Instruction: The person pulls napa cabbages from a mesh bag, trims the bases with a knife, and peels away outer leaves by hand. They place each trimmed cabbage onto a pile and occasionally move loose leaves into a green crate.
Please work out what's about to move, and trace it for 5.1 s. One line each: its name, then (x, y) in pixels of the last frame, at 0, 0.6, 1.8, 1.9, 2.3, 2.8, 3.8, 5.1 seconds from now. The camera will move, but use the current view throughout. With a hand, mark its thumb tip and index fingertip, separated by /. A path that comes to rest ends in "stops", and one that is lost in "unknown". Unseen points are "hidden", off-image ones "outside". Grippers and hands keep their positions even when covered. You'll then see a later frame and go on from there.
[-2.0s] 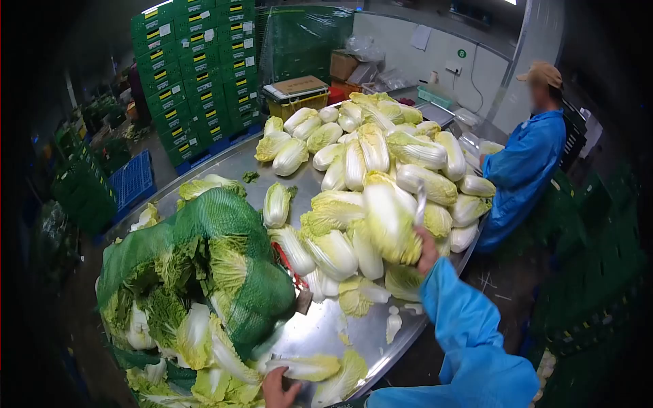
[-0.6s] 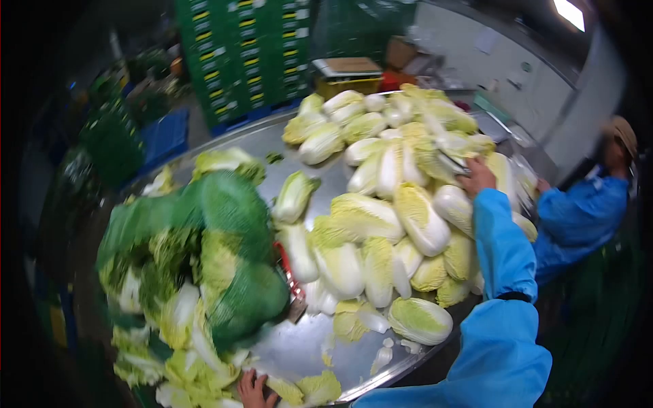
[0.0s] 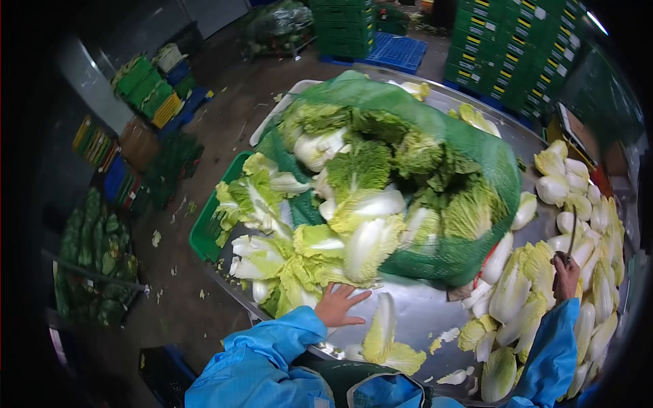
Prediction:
curved knife: (571, 240) (466, 206) (391, 224) (351, 218) (296, 240) (290, 223) (290, 223) (272, 227)
napa cabbage: (355, 175) (355, 175) (266, 229) (259, 234) stops
bunch of loose cabbage leaves: (289, 267) (239, 178) (209, 214) stops
left hand: (361, 321)/(367, 291) (238, 182)/(238, 179) (229, 221)/(226, 207) (231, 237)/(223, 213) (243, 244)/(233, 206) (244, 240)/(236, 204) (239, 250)/(226, 217) (229, 222)/(240, 206)
right hand: (558, 259)/(558, 256) (447, 204)/(460, 199) (368, 247)/(376, 245) (337, 245)/(346, 247) (289, 244)/(299, 244) (289, 244)/(299, 243) (286, 238)/(296, 213) (271, 235)/(264, 200)

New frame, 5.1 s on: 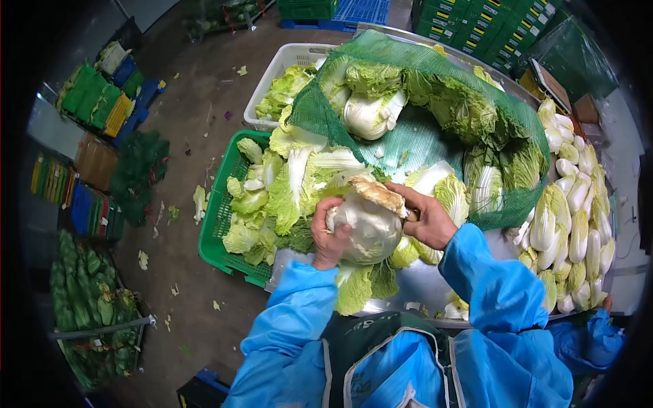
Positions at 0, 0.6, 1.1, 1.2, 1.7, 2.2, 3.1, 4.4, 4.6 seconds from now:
curved knife: (408, 214) (384, 196) (387, 201) (391, 200) (431, 176) (390, 207) (403, 200) (397, 188) (397, 192)
napa cabbage: (365, 226) (346, 203) (355, 216) (360, 213) (337, 236) (353, 233) (342, 212) (332, 224) (340, 221)
cut cabbage base with leaves: (377, 194) (345, 182) (358, 191) (364, 188) (434, 175) (438, 163) stops
left hand: (352, 224)/(337, 198) (351, 200)/(328, 174) (354, 206)/(337, 188) (358, 206)/(340, 188) (312, 255)/(302, 234) (353, 264)/(318, 243) (318, 234)/(347, 219) (303, 256)/(342, 215) (307, 233)/(345, 208)
right hand: (404, 223)/(387, 184) (395, 206)/(369, 168) (390, 211)/(366, 179) (393, 205)/(377, 175) (416, 208)/(421, 199) (377, 244)/(385, 217) (394, 225)/(394, 206) (393, 215)/(398, 198) (390, 221)/(387, 219)

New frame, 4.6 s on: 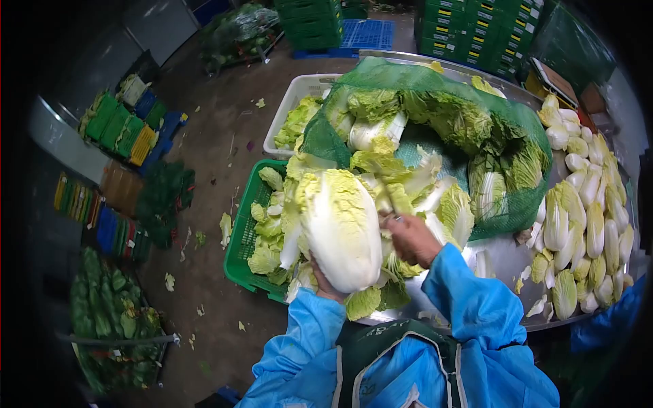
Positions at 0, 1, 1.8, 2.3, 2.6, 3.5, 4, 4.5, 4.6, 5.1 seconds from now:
curved knife: (391, 202) (395, 197) (433, 193) (416, 178) (396, 202) (369, 198) (412, 191) (389, 203) (411, 201) (376, 219)
napa cabbage: (341, 230) (351, 213) (335, 206) (340, 212) (334, 206) (346, 225) (339, 228) (321, 218) (322, 215) (340, 223)
left hand: (312, 241)/(346, 219) (345, 239)/(341, 216) (335, 229)/(326, 214) (338, 232)/(332, 218) (342, 227)/(326, 212) (341, 229)/(342, 218) (335, 231)/(335, 220) (315, 227)/(324, 211) (309, 227)/(322, 210) (314, 220)/(339, 200)
right hand: (384, 227)/(385, 227) (378, 229)/(383, 233) (404, 215)/(402, 221) (394, 198)/(388, 207) (374, 216)/(391, 189) (364, 230)/(377, 204) (393, 209)/(399, 195) (370, 234)/(373, 219) (378, 233)/(378, 219) (368, 252)/(368, 238)

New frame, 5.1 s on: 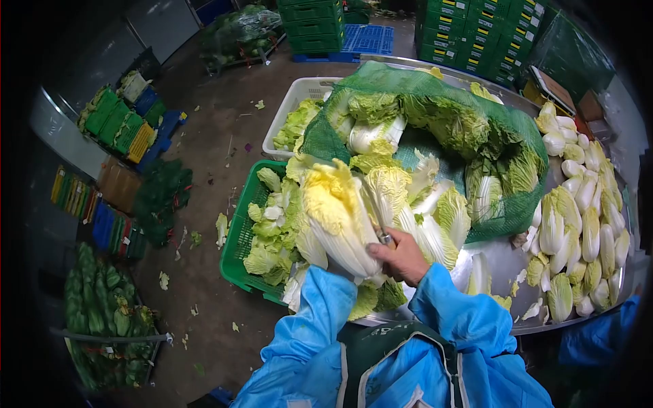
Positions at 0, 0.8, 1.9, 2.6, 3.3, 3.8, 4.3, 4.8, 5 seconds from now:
curved knife: (375, 217) (483, 217) (493, 255) (574, 238) (613, 225) (561, 190) (487, 159) (478, 168) (475, 183)
napa cabbage: (341, 219) (361, 234) (454, 215) (631, 230) (625, 240) stops
napa cabbage: (485, 194) (485, 194) (485, 194) (485, 194) (485, 194) (485, 194) (476, 199) (473, 203) (470, 207)
bunch of peeled cabbage leaves: hidden hidden (322, 222) (322, 222) (322, 222) (322, 222) (335, 229) (280, 188) (277, 206)
left hand: (314, 219)/(338, 200) (354, 253)/(371, 225) (458, 232)/(465, 217) (515, 220)/(507, 213) (492, 160)/(470, 152) (511, 205)/(494, 184) (427, 244)/(428, 225) (317, 202)/(320, 189) (407, 168)/(407, 159)
right hand: (368, 249)/(367, 237) (454, 241)/(451, 236) (494, 260)/(488, 248) (629, 245)/(626, 243) (604, 236)/(603, 236) (557, 190)/(554, 188) (483, 164)/(489, 167) (478, 176)/(483, 175) (477, 192)/(475, 183)

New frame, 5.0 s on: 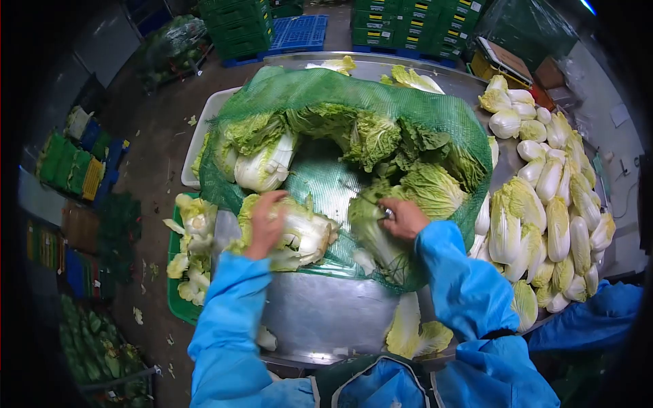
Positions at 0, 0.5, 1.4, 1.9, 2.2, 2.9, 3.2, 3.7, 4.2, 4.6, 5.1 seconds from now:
curved knife: (380, 208) (455, 252) (392, 306) (357, 285) (353, 281) (348, 266) (344, 304) (344, 312) (354, 296) (302, 288) (330, 268)
napa cabbage: (382, 233) (369, 282) (324, 294) (321, 291) (321, 291) (316, 290) (304, 303) (309, 328) (287, 347) (293, 312) (304, 304)
cut cabbage base with leaves: hidden hidden hidden hidden hidden (343, 253) (311, 275) (304, 290) (366, 269) stops
left hand: (283, 208)/(284, 196) (326, 295)/(319, 273) (303, 336)/(309, 305) (303, 325)/(301, 289) (305, 321)/(299, 285) (305, 330)/(284, 298) (289, 327)/(271, 291) (301, 333)/(288, 310) (249, 353)/(260, 342) (297, 342)/(297, 323) (295, 326)/(310, 316)
right hand: (383, 221)/(381, 206) (437, 278)/(435, 269) (387, 310)/(392, 301) (368, 306)/(374, 301) (367, 301)/(373, 295) (359, 298)/(351, 279) (353, 322)/(339, 288) (329, 313)/(335, 293) (351, 325)/(357, 326) (309, 318)/(312, 296) (340, 286)/(345, 284)

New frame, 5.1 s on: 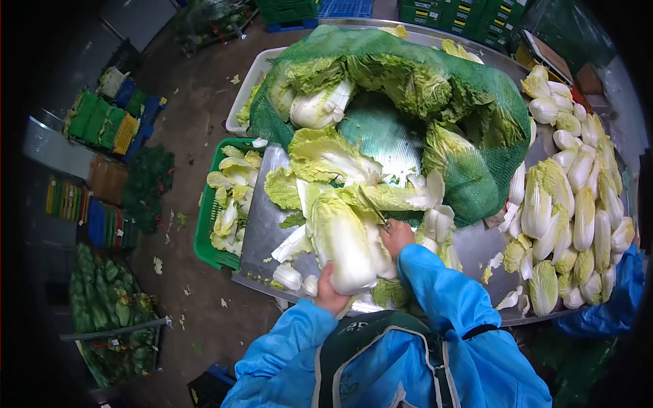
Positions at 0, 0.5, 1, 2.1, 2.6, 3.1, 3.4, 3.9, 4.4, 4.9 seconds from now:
curved knife: (374, 209) (365, 182) (358, 183) (375, 206) (368, 207) (351, 150) (374, 234) (394, 184) (367, 206) (388, 208)
napa cabbage: (343, 243) (356, 257) (351, 250) (352, 232) (343, 234) (326, 249) (336, 237) (321, 245) (344, 241) (354, 225)
left hand: (333, 262)/(348, 255) (323, 271)/(354, 263) (350, 264)/(340, 246) (352, 244)/(340, 233) (355, 245)/(312, 238) (330, 255)/(304, 244) (332, 246)/(328, 233) (297, 255)/(327, 232) (331, 261)/(334, 240) (362, 255)/(344, 227)
right hand: (382, 228)/(386, 228) (359, 218)/(361, 202) (354, 218)/(359, 203) (382, 227)/(389, 226) (374, 227)/(381, 223) (354, 185)/(365, 177) (359, 239)/(365, 239) (377, 212)/(381, 221) (357, 239)/(361, 236) (387, 228)/(391, 219)

